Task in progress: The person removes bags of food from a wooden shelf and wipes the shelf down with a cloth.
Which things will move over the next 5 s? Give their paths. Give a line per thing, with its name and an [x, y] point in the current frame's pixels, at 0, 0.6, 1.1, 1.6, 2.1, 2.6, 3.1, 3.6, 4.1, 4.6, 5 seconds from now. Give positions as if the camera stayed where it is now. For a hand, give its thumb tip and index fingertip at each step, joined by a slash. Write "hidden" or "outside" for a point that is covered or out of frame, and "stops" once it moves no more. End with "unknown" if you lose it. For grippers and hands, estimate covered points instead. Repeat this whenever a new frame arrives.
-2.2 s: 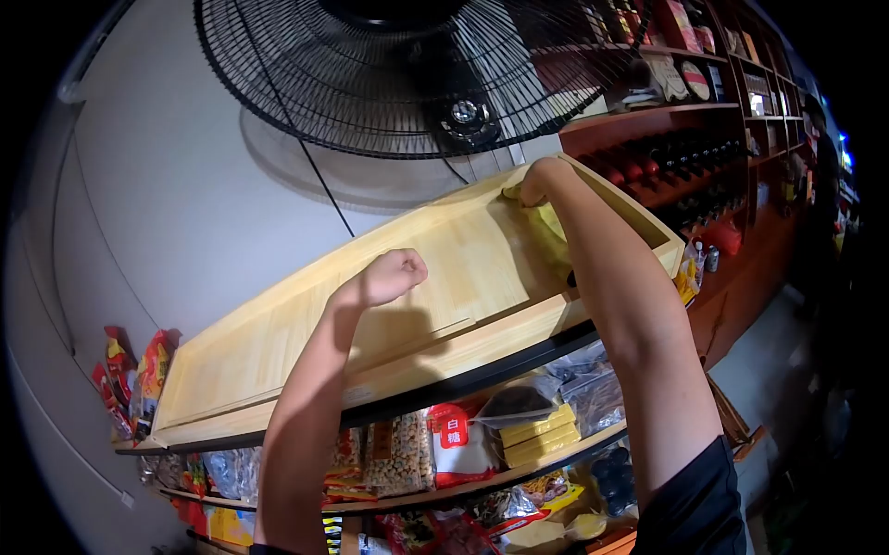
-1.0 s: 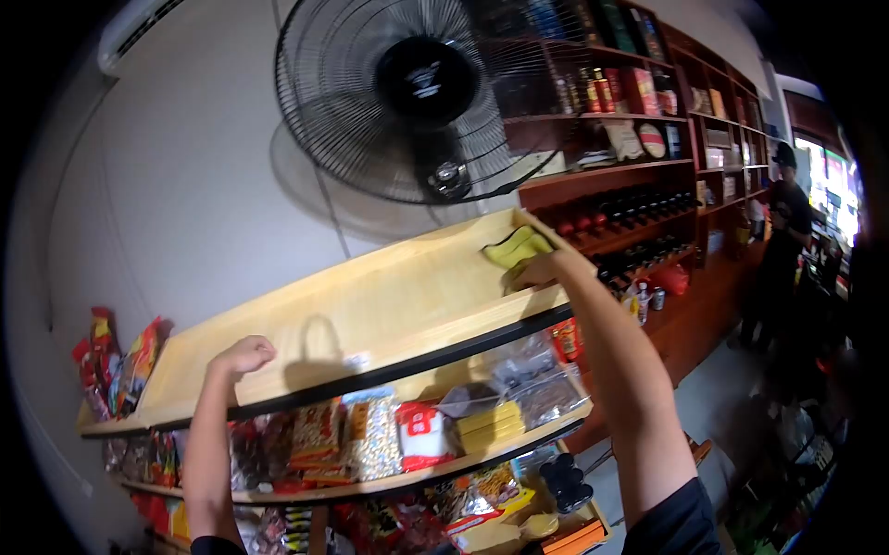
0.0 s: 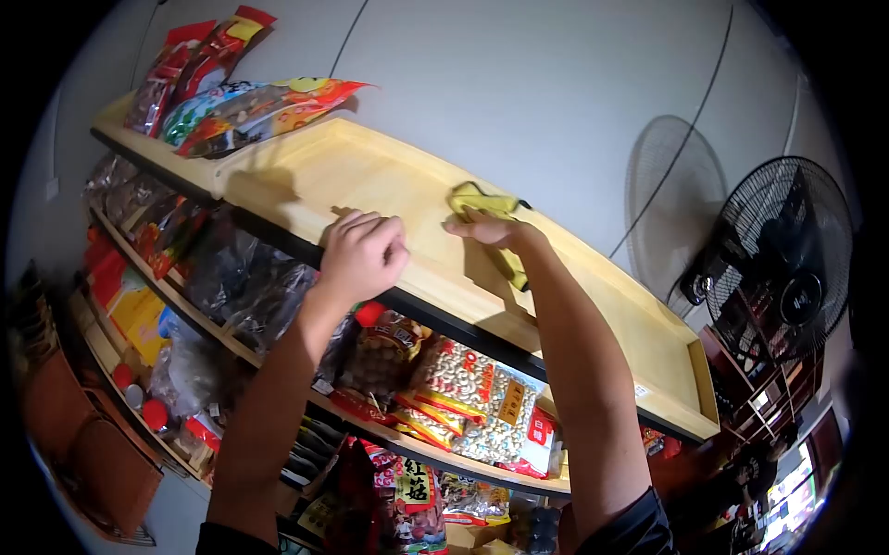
yellow cloth with black trim: [493, 222] [435, 224] [625, 322] [669, 375] [670, 379] [671, 379] [670, 383] [674, 386] [678, 389] stops
left hand: [395, 238]/[391, 240] [389, 242]/[387, 243] [388, 239]/[388, 242] [390, 239]/[394, 242] [378, 235]/[383, 236] [379, 232]/[387, 231] outside [742, 539]/[738, 546] [749, 553]/outside [758, 553]/outside [676, 397]/[677, 398]
right hand: [445, 228]/[461, 207] [435, 252]/[430, 226] [626, 361]/[631, 339] [678, 389]/[676, 390] [677, 392]/[673, 396] [683, 387]/[678, 401] [691, 388]/[681, 396] [695, 389]/[685, 396] [691, 394]/[682, 397] stops

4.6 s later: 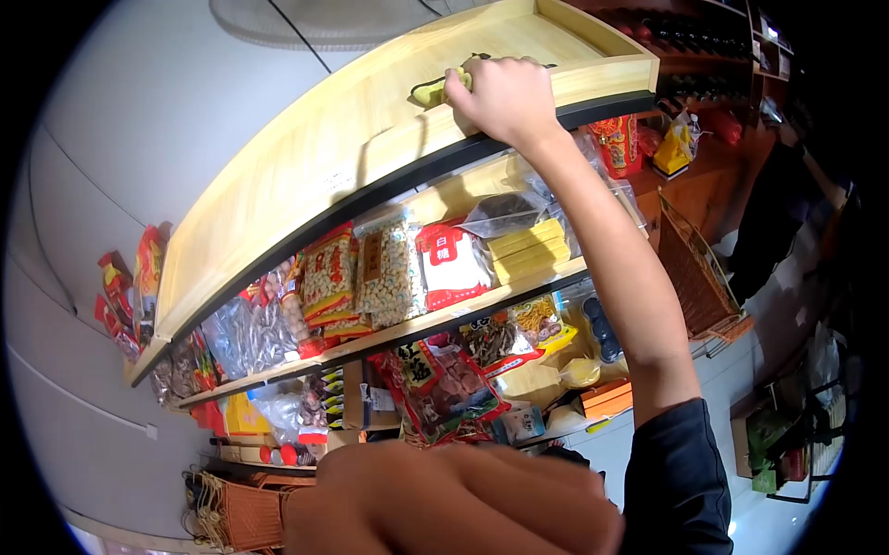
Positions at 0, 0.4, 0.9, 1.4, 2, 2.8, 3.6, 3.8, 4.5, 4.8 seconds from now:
yellow cloth with black trim: [439, 87] [446, 87] [442, 90] [534, 58] hidden hidden hidden hidden [540, 59] [539, 66]
right hand: [453, 73]/[478, 83] [454, 76]/[484, 92] [455, 73]/[489, 81] [563, 53]/[567, 45] [563, 44]/[586, 52] [574, 32]/[579, 23] unknown

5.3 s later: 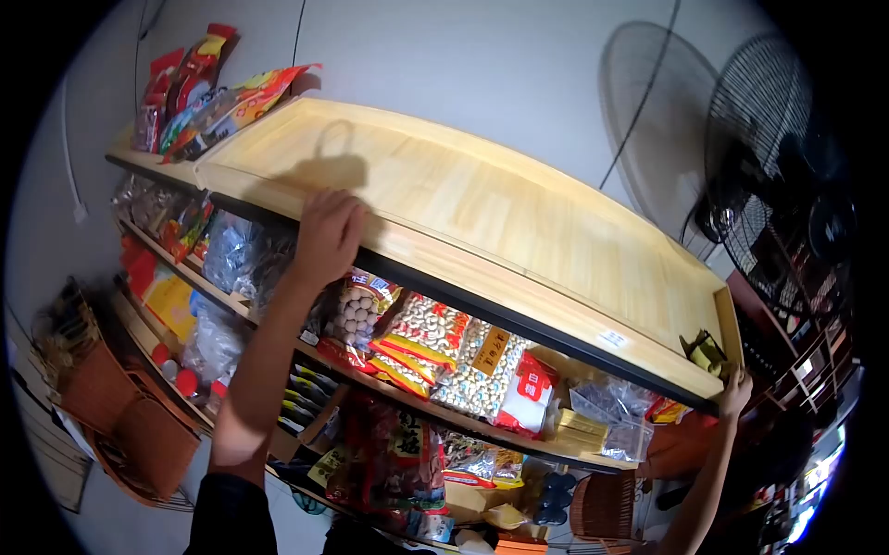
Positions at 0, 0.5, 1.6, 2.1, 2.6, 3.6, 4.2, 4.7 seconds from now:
yellow cloth with black trim: [706, 354] [687, 335] [666, 310] [665, 301] [662, 296] [665, 292] [665, 311] [671, 312]
thin wooden strip: [611, 319] hidden [609, 303] [608, 299] [605, 298] [599, 290] [600, 303] [602, 303]
left hand: [359, 208]/[356, 214] [362, 214]/[356, 216] [361, 216]/[359, 214] [360, 217]/[358, 212] [455, 233]/[448, 240] [542, 269]/[530, 275] stops
right hand: [732, 365]/[732, 364] [706, 351]/[703, 361] [666, 312]/[673, 333] [658, 305]/[673, 311] [652, 301]/[677, 303] [655, 304]/[675, 295] [668, 307]/[679, 322] [684, 303]/[694, 315]

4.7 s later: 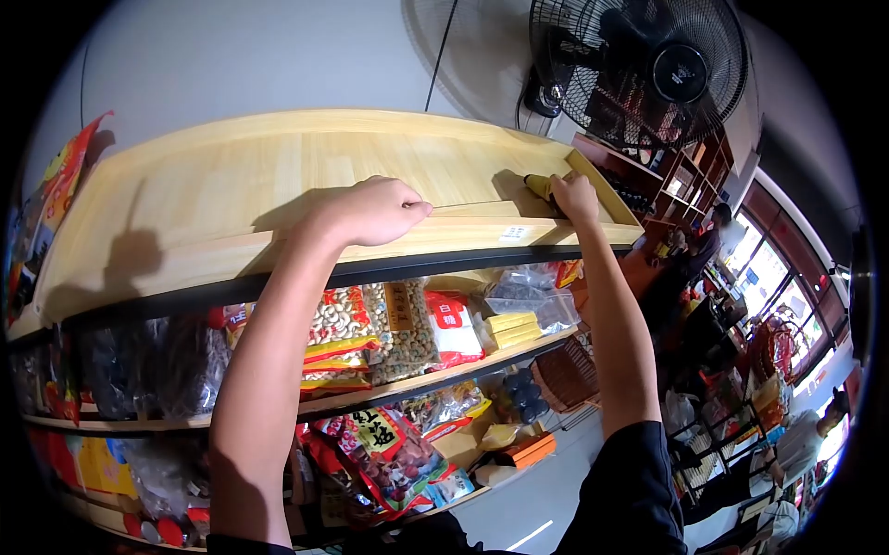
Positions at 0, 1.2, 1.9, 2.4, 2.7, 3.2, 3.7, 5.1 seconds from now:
yellow cloth with black trim: [542, 189] [462, 193] [506, 183] [348, 164] [482, 161] [448, 158] [197, 203] [127, 201]
thin wooden strip: [479, 210] [425, 223] [428, 220] [428, 226] [404, 230] [314, 240] stops
thin wooden strip: [201, 246] [201, 246] [201, 246] [201, 246] [201, 246] [201, 246] [139, 261] [136, 259]
left hand: [425, 207]/[413, 216] [435, 213]/[395, 232] [432, 215]/[401, 230] [424, 214]/[397, 227] [393, 211]/[373, 224] [137, 231]/[136, 240] [137, 232]/[136, 229] [138, 241]/[136, 228]
right hand: [552, 176]/[564, 183] [438, 188]/[442, 184] [482, 177]/[485, 173] [366, 184]/[344, 178] [485, 190]/[463, 168] [441, 178]/[427, 166] [176, 243]/[177, 235] [137, 204]/[135, 203]

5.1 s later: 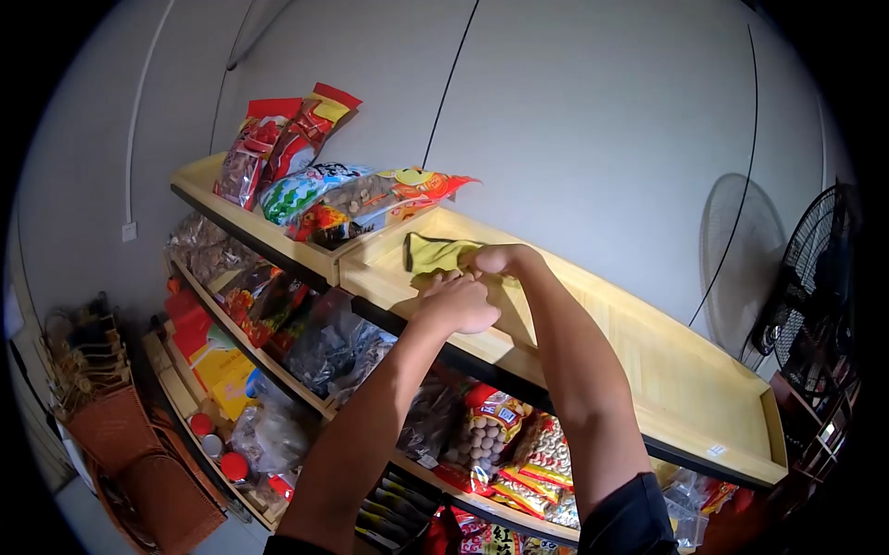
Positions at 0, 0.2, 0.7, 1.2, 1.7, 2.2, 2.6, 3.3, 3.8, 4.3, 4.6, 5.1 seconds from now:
yellow cloth with black trim: [444, 255] [479, 250] [612, 309] [710, 375] [667, 384] [662, 384] [659, 381] [668, 385] stops
thin wooden strip: [649, 407] [649, 407] [649, 407] [649, 407] [649, 407] [677, 414] [698, 416] [740, 436] [736, 445] [714, 422] [686, 415] [689, 419]
thin wooden strip: [479, 322] [494, 326] [493, 333] [494, 332] [490, 326] [473, 322] [474, 312] [577, 362] [577, 365] [533, 343] [499, 332] [511, 341]
left hand: [488, 311]/[479, 296] [487, 309]/[478, 308] [485, 305]/[477, 303] [490, 301]/[468, 308] [491, 303]/[470, 312] [489, 310]/[479, 314] [492, 307]/[487, 309] [559, 343]/[544, 342] [553, 346]/[539, 345] [557, 350]/[541, 350] stops
right hand: [476, 274]/[465, 268] [508, 279]/[493, 266] [625, 312]/[623, 315] [708, 398]/[712, 387] [675, 406]/[683, 411] [686, 400]/[689, 407] [686, 404]/[684, 393] [687, 407]/[678, 403] [694, 408]/[681, 416] [692, 407]/[689, 407] [685, 406]/[683, 407] [689, 405]/[691, 402]

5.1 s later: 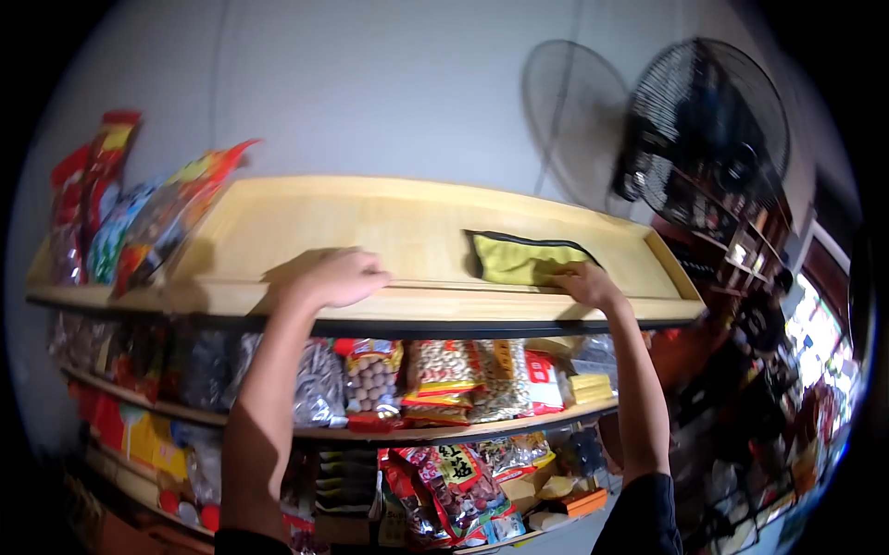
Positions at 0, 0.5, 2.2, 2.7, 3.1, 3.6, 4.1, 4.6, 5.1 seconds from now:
yellow cloth with black trim: [531, 259] [636, 278] [630, 250] [628, 251] [626, 252] [624, 253] [624, 269] [616, 266] [631, 265]
thin wooden strip: [563, 290] [588, 293] stops
thin wooden strip: [340, 284] [438, 283] [459, 284] stops
left hand: [386, 278]/[373, 281] [371, 273]/[362, 275] [366, 266]/[363, 271] unknown
right hand: [558, 276]/[561, 270] [655, 296]/[658, 292] [637, 241]/[640, 239] unknown

